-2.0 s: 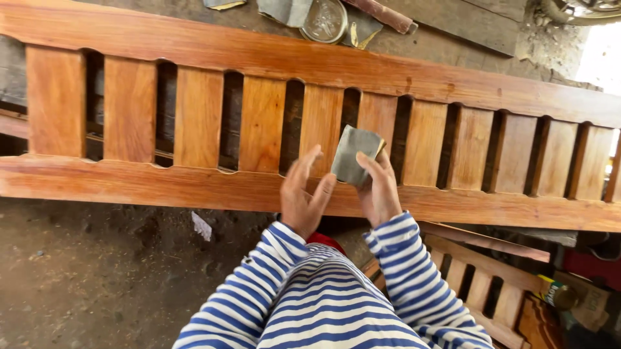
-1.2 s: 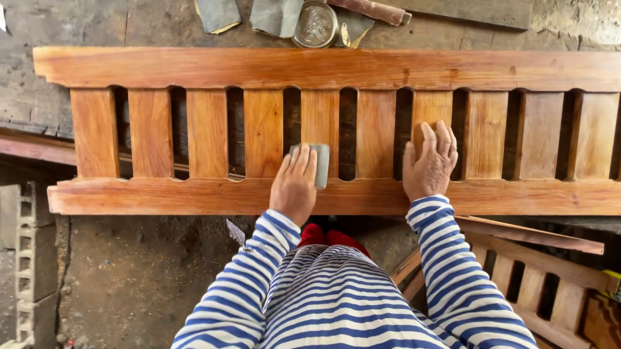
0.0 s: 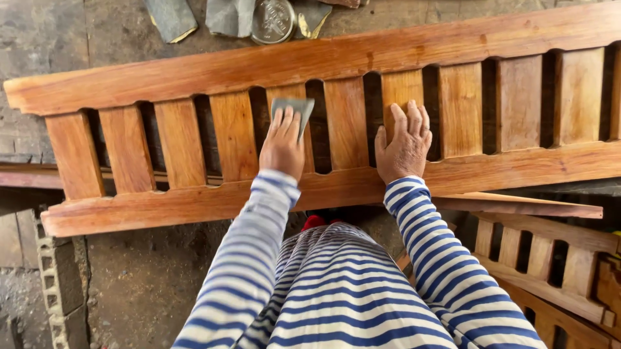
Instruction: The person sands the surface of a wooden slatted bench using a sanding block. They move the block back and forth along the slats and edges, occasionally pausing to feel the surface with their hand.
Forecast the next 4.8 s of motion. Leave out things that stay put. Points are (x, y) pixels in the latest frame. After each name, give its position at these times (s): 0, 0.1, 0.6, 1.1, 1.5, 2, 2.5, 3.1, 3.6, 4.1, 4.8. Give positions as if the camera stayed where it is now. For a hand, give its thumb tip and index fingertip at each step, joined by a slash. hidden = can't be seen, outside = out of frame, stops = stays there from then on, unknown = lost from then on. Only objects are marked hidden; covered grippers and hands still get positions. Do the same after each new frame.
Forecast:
grey sandpaper-wrapped sanding block: (291, 116) (293, 151) (293, 102) (278, 158) (283, 133) (291, 168) (292, 127) (293, 118) (291, 103) (229, 182) (244, 179)
left hand: (300, 136)/(297, 115) (300, 163)/(298, 145) (304, 114)/(299, 103) (280, 171)/(278, 146) (309, 147)/(302, 125) (312, 175)/(311, 155) (315, 138)/(312, 119) (317, 132)/(315, 113) (316, 112)/(313, 95) (251, 183)/(248, 164) (268, 183)/(262, 164)

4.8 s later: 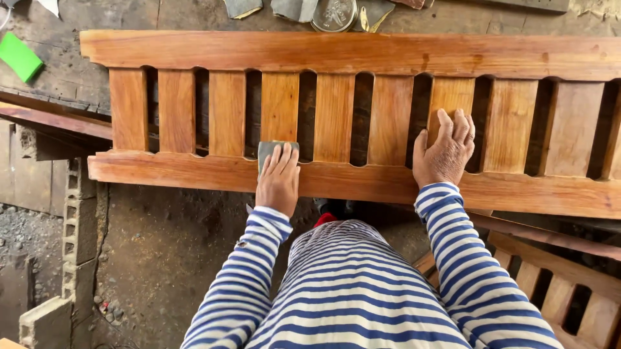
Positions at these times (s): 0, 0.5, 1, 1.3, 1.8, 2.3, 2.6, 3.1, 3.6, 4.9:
grey sandpaper-wrapped sanding block: (278, 158) (280, 96) (270, 181) (355, 182) (266, 187) (433, 180) (361, 182) (393, 188) (244, 186) (302, 185)
left hand: (299, 165)/(297, 146) (303, 104)/(301, 87) (285, 204)/(293, 186) (367, 211)/(379, 193) (279, 204)/(285, 187) (443, 208)/(457, 192) (373, 207)/(383, 193) (405, 214)/(415, 197) (260, 200)/(264, 181) (311, 204)/(315, 185)
right hand: (423, 136)/(440, 113) (424, 134)/(441, 115) (442, 140)/(463, 121) (528, 177)/(554, 170) (542, 178)/(565, 165) (544, 179)/(562, 165) (544, 180)/(562, 165) (542, 180)/(560, 166) (538, 182)/(555, 170) unknown

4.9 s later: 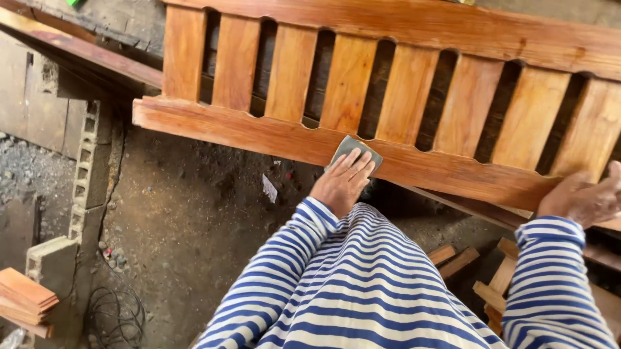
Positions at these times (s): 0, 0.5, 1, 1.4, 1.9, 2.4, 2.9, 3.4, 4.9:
grey sandpaper-wrapped sanding block: (355, 158) (165, 111) (209, 111) (215, 123) (225, 114) (338, 154) (492, 172) (512, 188) (549, 190)
left hand: (362, 179)/(369, 160) (185, 114)/(176, 100) (224, 127)/(226, 111) (227, 133)/(220, 119) (242, 133)/(247, 118) (348, 179)/(354, 159) (504, 194)/(517, 184) (472, 165)/(478, 157) (391, 125)/(395, 103)

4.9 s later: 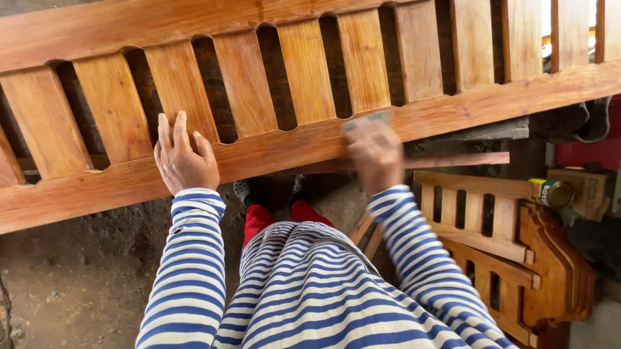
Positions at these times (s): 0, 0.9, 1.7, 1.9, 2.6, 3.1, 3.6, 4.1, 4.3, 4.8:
grey sandpaper-wrapped sanding block: (367, 128) (476, 106) (390, 119) (452, 115) (389, 120) (209, 169) (243, 143) (322, 135) (302, 139) (318, 138)
left hand: (196, 131)/(183, 109) (196, 132)/(184, 110) (197, 132)/(185, 110) (198, 134)/(187, 112) (200, 136)/(191, 114) (155, 150)/(142, 124) (113, 156)/(92, 133) stops
right hand: (356, 138)/(352, 139) (469, 107)/(466, 96) (375, 126)/(373, 118) (437, 116)/(440, 113) (382, 123)/(384, 116) (205, 182)/(200, 174) (237, 162)/(234, 158) (312, 143)/(312, 142) (290, 149)/(297, 147) (312, 146)/(315, 141)

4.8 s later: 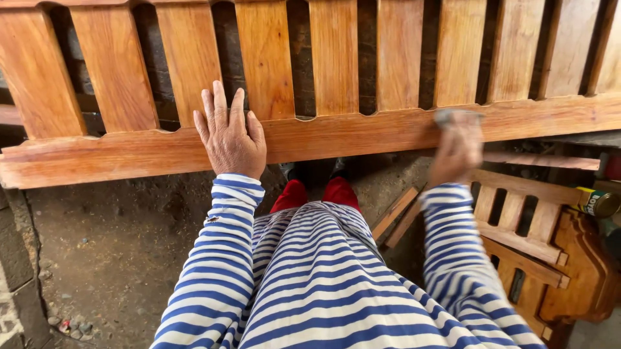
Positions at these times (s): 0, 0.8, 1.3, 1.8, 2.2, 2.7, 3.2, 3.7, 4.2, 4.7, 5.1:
grey sandpaper-wrapped sanding block: (457, 121) (448, 123) (344, 142) (540, 110) (321, 145) (325, 163) (196, 154) (318, 147) (282, 141) (144, 158) (182, 149)
left hand: (251, 113)/(241, 88) (251, 114)/(242, 91) (250, 115)/(243, 92) (251, 118)/(246, 95) (258, 113)/(246, 91) (326, 158)/(328, 157) (218, 164)/(211, 144) (324, 161)/(335, 144) (294, 154)/(291, 135) (171, 159)/(162, 144) (203, 158)/(199, 143)
right hand: (449, 129)/(448, 124) (436, 133)/(435, 130) (339, 152)/(337, 147) (533, 117)/(534, 111) (315, 158)/(315, 156) (339, 151)/(335, 151) (430, 78)/(440, 64) (420, 85)/(427, 72) (419, 85)/(426, 72) (419, 86)/(424, 76) (427, 87)/(431, 73)

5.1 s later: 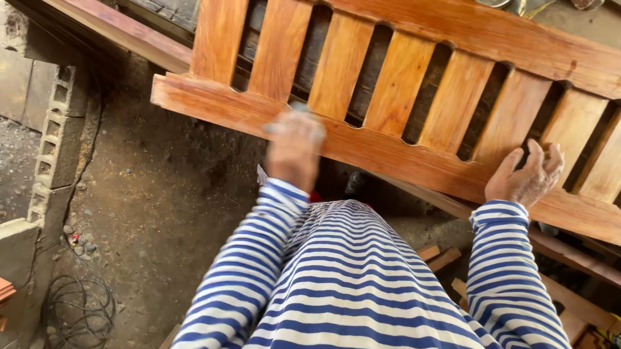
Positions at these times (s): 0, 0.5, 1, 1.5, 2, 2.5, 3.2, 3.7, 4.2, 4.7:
grey sandpaper-wrapped sanding block: (295, 122) (165, 93) (337, 148) (328, 88) (316, 110) (333, 61) (345, 61) (386, 86) (372, 122) (377, 115)
left hand: (309, 136)/(310, 122) (192, 101)/(190, 87) (340, 167)/(357, 152) (332, 104)/(348, 88) (326, 125)/(337, 108) (345, 80)/(353, 62) (355, 83)/(363, 63) (376, 103)/(403, 90) (374, 143)/(389, 129) (375, 132)/(396, 117)
right hand: (520, 150)/(528, 140) (501, 148)/(518, 147) (502, 153)/(510, 152) (503, 152)/(511, 149) (502, 151)/(513, 148) (499, 152)/(511, 151) (501, 153)/(513, 151) (503, 153)/(514, 151) (498, 152)/(511, 152) (498, 153)/(512, 153)

